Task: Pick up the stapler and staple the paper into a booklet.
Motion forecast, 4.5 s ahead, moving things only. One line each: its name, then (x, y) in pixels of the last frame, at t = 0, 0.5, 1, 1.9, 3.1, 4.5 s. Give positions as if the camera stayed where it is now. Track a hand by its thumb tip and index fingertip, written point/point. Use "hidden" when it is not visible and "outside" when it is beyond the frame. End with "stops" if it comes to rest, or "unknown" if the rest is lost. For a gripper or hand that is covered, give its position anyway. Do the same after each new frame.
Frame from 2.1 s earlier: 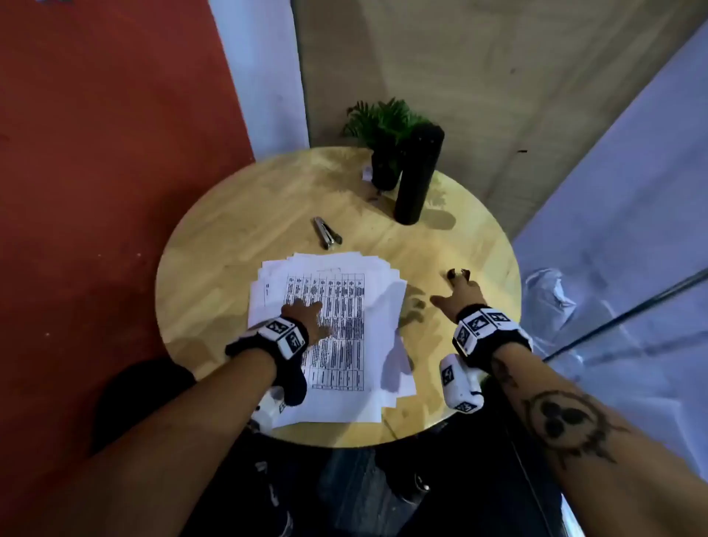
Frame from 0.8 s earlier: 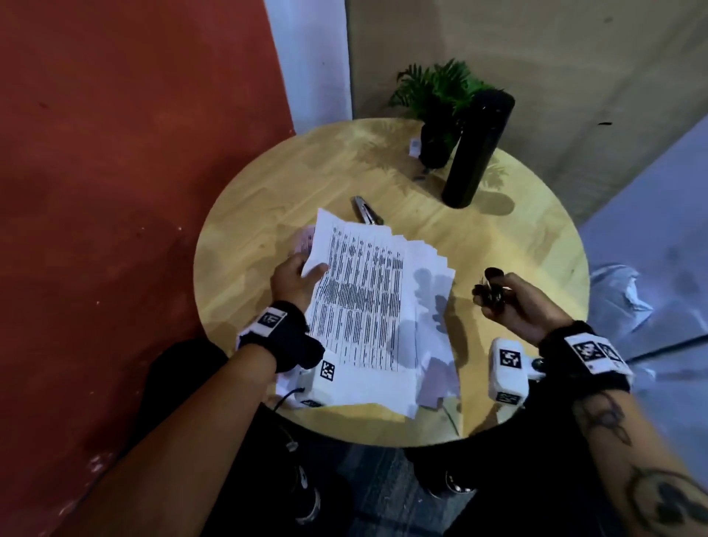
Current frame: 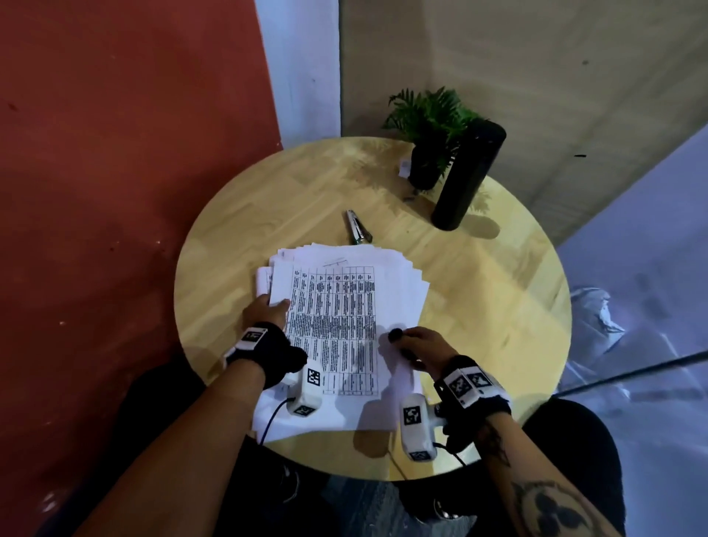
black staple remover: (400, 340) (433, 276) (528, 230) (649, 213) (470, 207) (446, 220)
paper sheets with bold printed table: (330, 332) (339, 310) (401, 261) (444, 313) (399, 329) (425, 367)
left hand: (286, 298)/(276, 301) (296, 274)/(291, 264) (289, 204)/(215, 102) (416, 188)/(414, 172) (416, 203)/(406, 200) (412, 236)/(416, 213)
right hand: (393, 341)/(396, 342) (426, 284)/(423, 268) (566, 280)/(506, 194) (658, 243)/(623, 176) (449, 244)/(440, 173) (436, 252)/(410, 190)

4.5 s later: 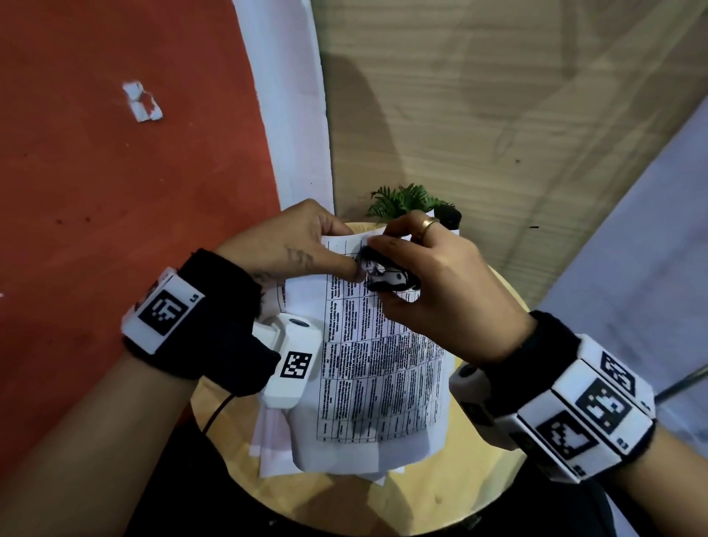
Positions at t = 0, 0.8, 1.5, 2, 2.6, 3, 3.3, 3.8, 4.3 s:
black staple remover: (387, 271) (391, 259) (387, 270) (383, 273) (390, 276) (400, 272) (430, 256) (419, 282) (390, 258)
paper sheets with bold printed table: (371, 349) (358, 350) (366, 363) (365, 365) (371, 369) (377, 368) (369, 345) (349, 342) (348, 348)
left hand: (371, 284)/(372, 269) (366, 298)/(372, 274) (375, 273)/(378, 265) (372, 287)/(373, 274) (367, 292)/(373, 283) (368, 284)/(386, 277) (366, 273)/(380, 267) (358, 263)/(366, 263) (366, 256)/(351, 277)
right hand: (386, 292)/(367, 255) (378, 283)/(370, 238) (384, 293)/(367, 244) (383, 295)/(364, 247) (383, 296)/(366, 257) (380, 286)/(376, 253) (400, 285)/(401, 231) (429, 251)/(395, 258) (357, 267)/(378, 252)

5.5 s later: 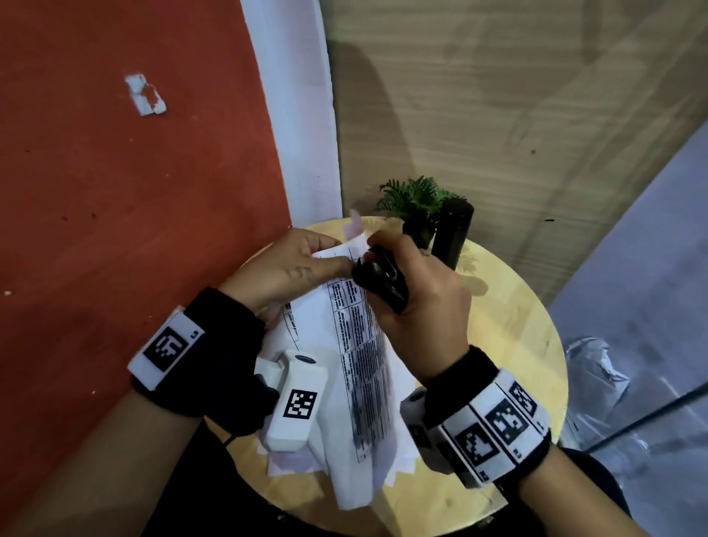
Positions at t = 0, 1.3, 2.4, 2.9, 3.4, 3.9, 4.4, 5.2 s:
black staple remover: (381, 277) (409, 258) (470, 246) (538, 230) (406, 247) (382, 247) (382, 252) (390, 258)
paper sheets with bold printed table: (348, 360) (367, 363) (359, 304) (380, 297) (355, 312) (356, 337) (356, 354) (359, 356)
left hand: (382, 284)/(378, 267) (361, 273)/(365, 270) (353, 266)/(347, 263) (360, 247)/(340, 261) (366, 232)/(343, 246) (381, 245)/(360, 249) (371, 263)/(379, 253) (371, 265)/(383, 250)
right hand: (360, 278)/(368, 239) (378, 275)/(384, 243) (423, 255)/(440, 236) (532, 209)/(522, 229) (366, 253)/(396, 205) (380, 264)/(366, 225) (390, 261)/(371, 239) (379, 264)/(372, 251)

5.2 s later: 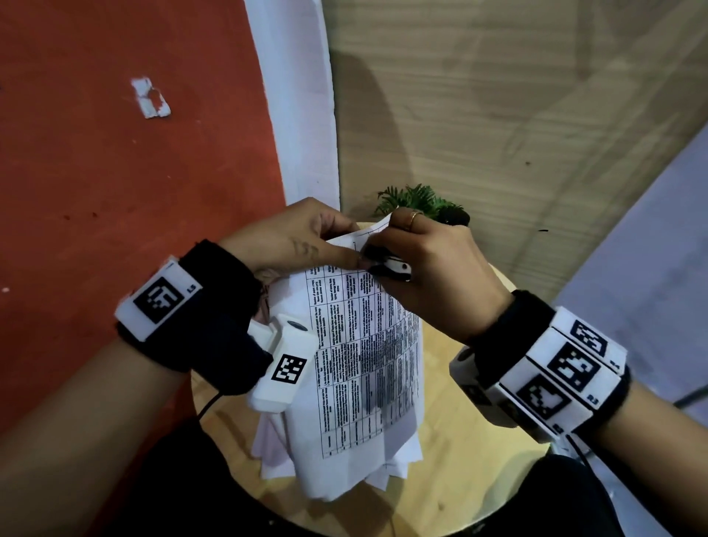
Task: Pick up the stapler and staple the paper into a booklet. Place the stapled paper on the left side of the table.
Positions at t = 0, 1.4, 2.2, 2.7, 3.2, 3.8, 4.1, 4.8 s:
black staple remover: (388, 262) (404, 251) (429, 216) (447, 314) (405, 303) (401, 352) (417, 395) (404, 395)
paper sheets with bold printed table: (356, 357) (381, 318) (369, 307) (345, 341) (357, 330) (312, 376) (326, 393) (265, 358)
left hand: (370, 269)/(382, 255) (374, 238)/(384, 240) (396, 239)/(372, 249) (343, 277)/(342, 278) (329, 267)/(324, 250) (290, 357)/(273, 359) (293, 382)/(278, 384) (235, 343)/(217, 335)
right hand: (377, 268)/(371, 255) (373, 261)/(383, 239) (384, 226)/(395, 222) (421, 325)/(426, 312) (399, 323)/(393, 300) (388, 348)/(387, 351) (398, 383)/(408, 408) (387, 393)/(395, 407)

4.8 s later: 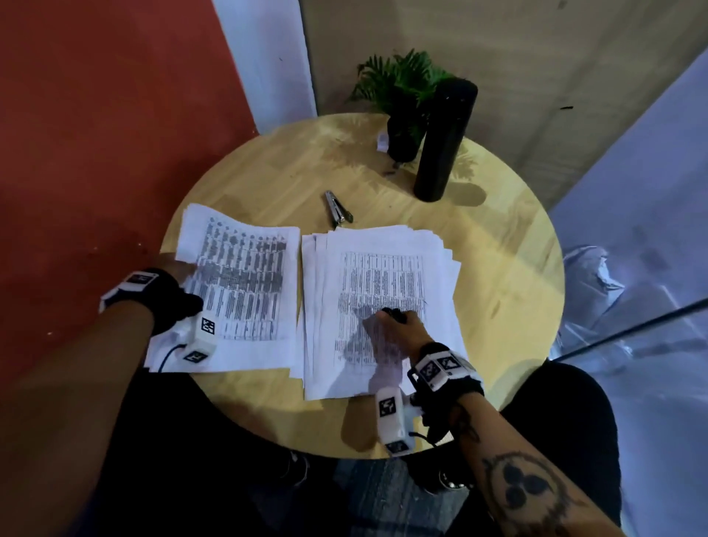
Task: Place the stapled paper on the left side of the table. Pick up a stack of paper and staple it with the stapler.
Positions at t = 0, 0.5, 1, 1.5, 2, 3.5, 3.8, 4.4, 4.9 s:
black staple remover: (394, 316) (398, 312) (403, 309) (402, 310) (404, 304) (581, 85) (602, 89) (600, 97) (627, 90)
paper sheets with bold printed table: (238, 286) (230, 287) (218, 308) stops
paper sheets with faint printed table: (378, 304) (378, 304) (378, 304) (381, 303) (385, 294) (406, 45) outside (442, 71) (413, 150)
left hand: (200, 272)/(180, 264) (246, 298)/(238, 277) (349, 274)/(318, 268) (343, 285)/(323, 277) (345, 270)/(327, 280) (333, 45)/(310, 22) outside/(324, 21) (394, 37)/(368, 46) (435, 31)/(403, 53)
right hand: (375, 314)/(385, 328) (382, 308)/(392, 322) (387, 303)/(393, 321) (391, 304)/(398, 320) (386, 299)/(387, 311) (568, 142)/(586, 68) (577, 150)/(603, 70) (653, 156)/(572, 73) (549, 127)/(610, 40)

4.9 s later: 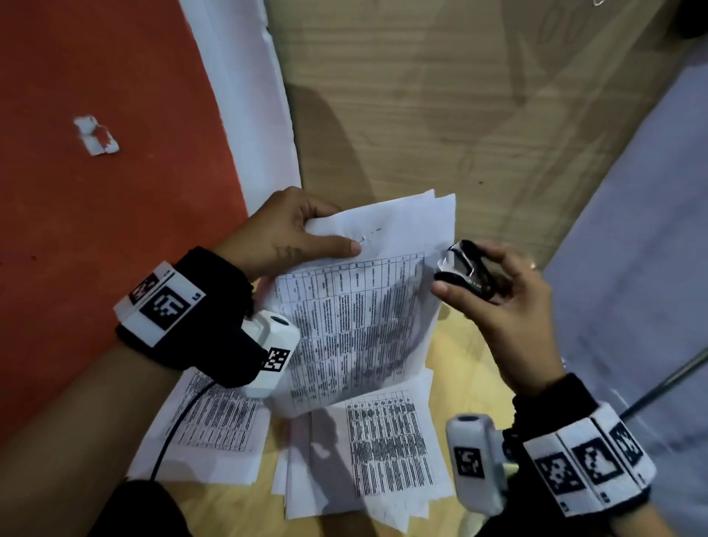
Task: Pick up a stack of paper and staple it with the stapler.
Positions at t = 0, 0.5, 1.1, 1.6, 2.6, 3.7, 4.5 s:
black staple remover: (467, 270) (386, 262) (380, 264) (377, 267) (393, 260) (400, 247) (382, 254)
paper sheets with faint printed table: (356, 304) (343, 333) (338, 339) (333, 343) (343, 344) (337, 326) (333, 324)
left hand: (370, 246)/(359, 244) (374, 253)/(358, 258) (381, 268)/(373, 262) (366, 271)/(369, 265) (368, 258)/(373, 254) (360, 247)/(355, 264) (348, 256)/(352, 264)
right hand: (432, 287)/(458, 246) (380, 281)/(366, 240) (380, 278)/(367, 253) (372, 282)/(368, 258) (367, 268)/(367, 241) (353, 257)/(376, 247) (356, 259)/(360, 249)

